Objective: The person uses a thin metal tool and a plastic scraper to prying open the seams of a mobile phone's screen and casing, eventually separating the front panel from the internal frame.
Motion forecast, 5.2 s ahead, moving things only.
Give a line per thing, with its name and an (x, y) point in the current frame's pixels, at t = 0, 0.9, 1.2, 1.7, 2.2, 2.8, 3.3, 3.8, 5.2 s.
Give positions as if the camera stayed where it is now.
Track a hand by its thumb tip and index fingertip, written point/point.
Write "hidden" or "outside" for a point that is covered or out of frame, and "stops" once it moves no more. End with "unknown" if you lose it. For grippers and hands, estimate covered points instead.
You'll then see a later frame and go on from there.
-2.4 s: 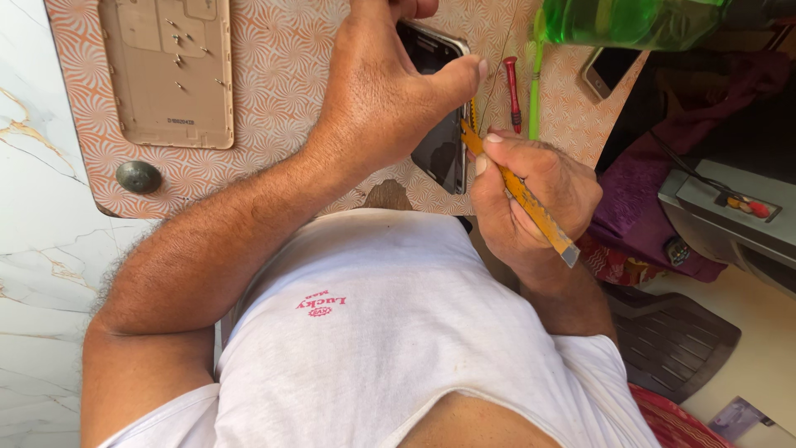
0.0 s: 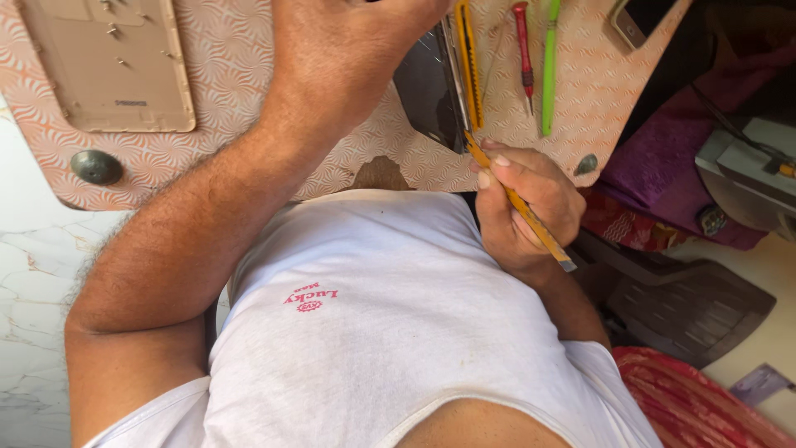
flat yellow metal prying blade: (519, 204) (518, 219) (529, 196) (531, 210) (527, 193) (513, 215) (526, 188) (520, 207) (523, 169)
left hand: outside (464, 6)/outside (465, 2)/outside (465, 8)/outside (463, 17)/outside (466, 16)/outside (467, 25)/outside (469, 22)/outside outside
right hand: (490, 170)/(503, 162) (480, 170)/(494, 169) (493, 155)/(509, 153) (492, 151)/(505, 146) (491, 150)/(504, 146) (479, 152)/(485, 149) (493, 139)/(505, 138) (487, 137)/(495, 134) (501, 126)/(503, 118)

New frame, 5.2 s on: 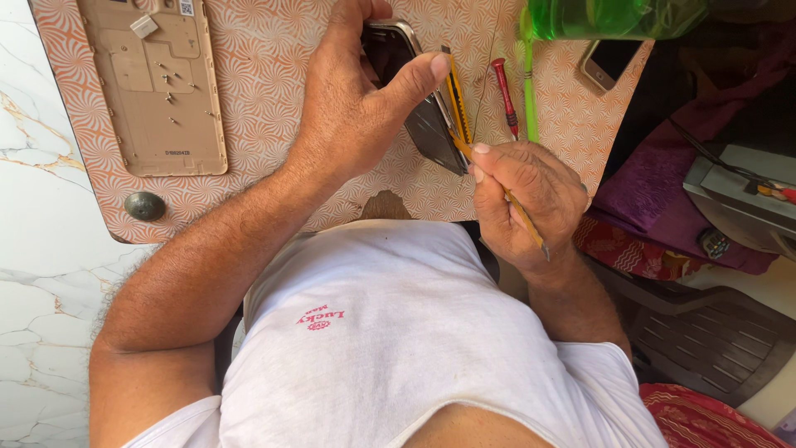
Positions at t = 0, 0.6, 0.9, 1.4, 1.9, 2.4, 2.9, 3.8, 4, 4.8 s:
smartphone with loose front glass panel: (424, 112) (425, 113) (424, 115) (414, 78) (422, 76) (435, 100) (430, 99) (435, 60) (440, 61) (460, 68)
flat yellow metal prying blade: (505, 195) (503, 223) (503, 230) (509, 218) (513, 201) (593, 154) (539, 185) (521, 151) (526, 158) (551, 165)
left hand: (440, 61)/(393, 15) (441, 66)/(390, 17) (444, 71)/(394, 12) (445, 95)/(402, 3) (446, 95)/outside (432, 76)/outside (437, 76)/outside (436, 72)/outside (434, 75)/outside (443, 91)/outside
right hand: (484, 161)/(484, 154) (478, 177)/(468, 167) (475, 180)/(463, 172) (483, 169)/(480, 161) (492, 165)/(495, 158) (570, 146)/(593, 131) (515, 162)/(536, 154) (483, 139)/(505, 109) (490, 140)/(513, 112) (513, 136)/(541, 117)

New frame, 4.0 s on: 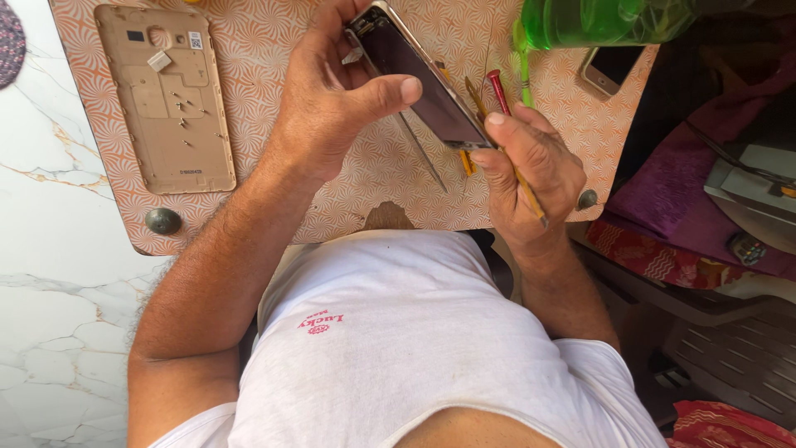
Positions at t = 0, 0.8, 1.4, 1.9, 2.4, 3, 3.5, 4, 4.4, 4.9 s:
smartphone with loose front glass panel: (420, 77) (436, 83) (418, 66) (413, 68) (408, 69) (406, 68) (415, 73) (414, 107) (416, 105) (406, 107)
flat yellow metal prying blade: (511, 164) (534, 170) (533, 135) (527, 142) (496, 106) (475, 79) (501, 75) (477, 89) (475, 107) (460, 125)
left hand: (414, 91)/(382, 12) (417, 105)/outside (425, 84)/outside (421, 82)/outside (424, 91)/outside (419, 94)/outside (413, 91)/outside (420, 81)/(376, 6) (397, 87)/(379, 8) (392, 41)/(379, 21)
right hand: (475, 149)/(494, 121) (496, 144)/(518, 123) (524, 141)/(526, 104) (489, 149)/(493, 103) (466, 113)/(468, 65) (459, 99)/(452, 49) (459, 71)/(456, 39) (444, 84)/(438, 55) (438, 94)/(436, 65) (420, 111)/(417, 80)

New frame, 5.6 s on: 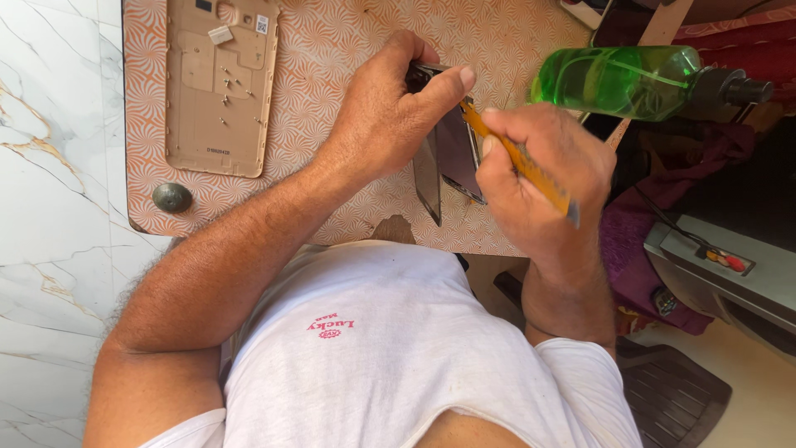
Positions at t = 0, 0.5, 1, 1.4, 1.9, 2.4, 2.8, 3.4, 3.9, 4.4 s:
flat yellow metal prying blade: (520, 159) (530, 144) (529, 152) (545, 135) (523, 168) (541, 149) (535, 166) (525, 203) (522, 235) (521, 237)
left hand: (464, 76)/(434, 70) (466, 75)/(432, 70) (471, 80)/(431, 78) (471, 78)/(430, 81) (472, 78)/(432, 81) (472, 79)/(432, 85) (473, 82)/(432, 91) (469, 82)/(437, 92) (459, 88)/(444, 106) (456, 87)/(445, 109)
right hand: (490, 134)/(498, 115) (487, 122)/(496, 114) (490, 126)/(494, 115) (496, 114)/(501, 111) (489, 141)/(497, 134) (496, 130)/(499, 130) (494, 141)/(500, 135) (492, 179)/(501, 170) (493, 207)/(501, 201) (492, 209)/(500, 205)

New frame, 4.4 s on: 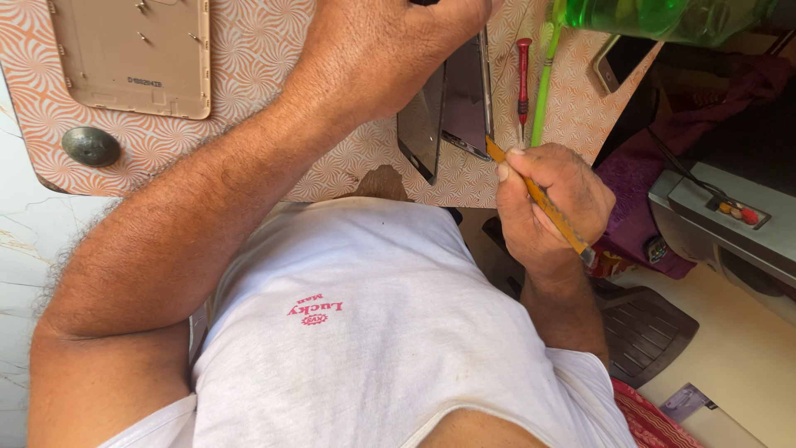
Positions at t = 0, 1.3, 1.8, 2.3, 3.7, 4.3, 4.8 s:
flat yellow metal prying blade: (539, 198) (530, 198) (540, 184) (532, 195) (524, 197) (521, 182) (528, 180)
right hand: (505, 161)/(516, 158) (498, 152)/(512, 149) (526, 175)/(526, 168) (517, 186)/(520, 171) (513, 182)/(517, 158) (517, 178)/(517, 155) (524, 176)/(519, 157)

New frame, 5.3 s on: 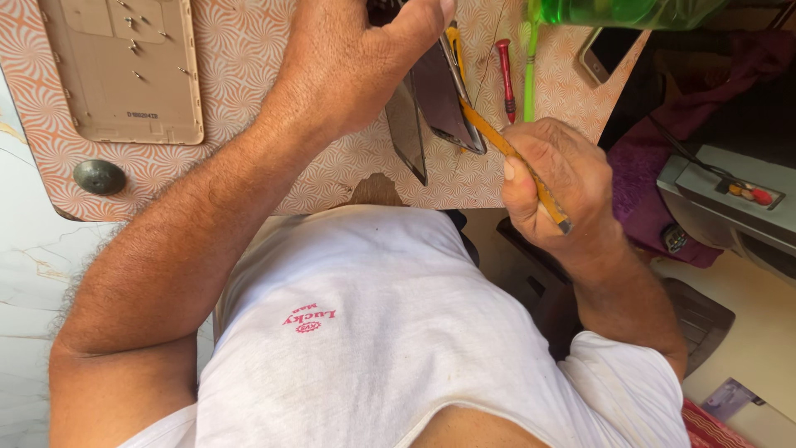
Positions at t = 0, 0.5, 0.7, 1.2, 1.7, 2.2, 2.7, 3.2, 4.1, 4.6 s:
flat yellow metal prying blade: (515, 162) (526, 149) (526, 143) (529, 156) (526, 161) (518, 174) (511, 187) (487, 148) (523, 185) (529, 182)
left hand: outside/(424, 23) (436, 5)/(423, 29) (447, 1)/(424, 10) (449, 8)/outside (453, 9)/(404, 0) (453, 8)/(403, 3) (453, 9)/(404, 7) (448, 7)/(406, 5) outside/(436, 15) (439, 4)/(429, 34)
right hand: (507, 155)/(509, 140) (512, 139)/(513, 129) (510, 137)/(511, 126) (497, 148)/(502, 122) (483, 135)/(488, 115) (479, 139)/(481, 117) (470, 148)/(477, 124) (475, 139)/(486, 124) (498, 166)/(506, 160) (500, 163)/(505, 154)

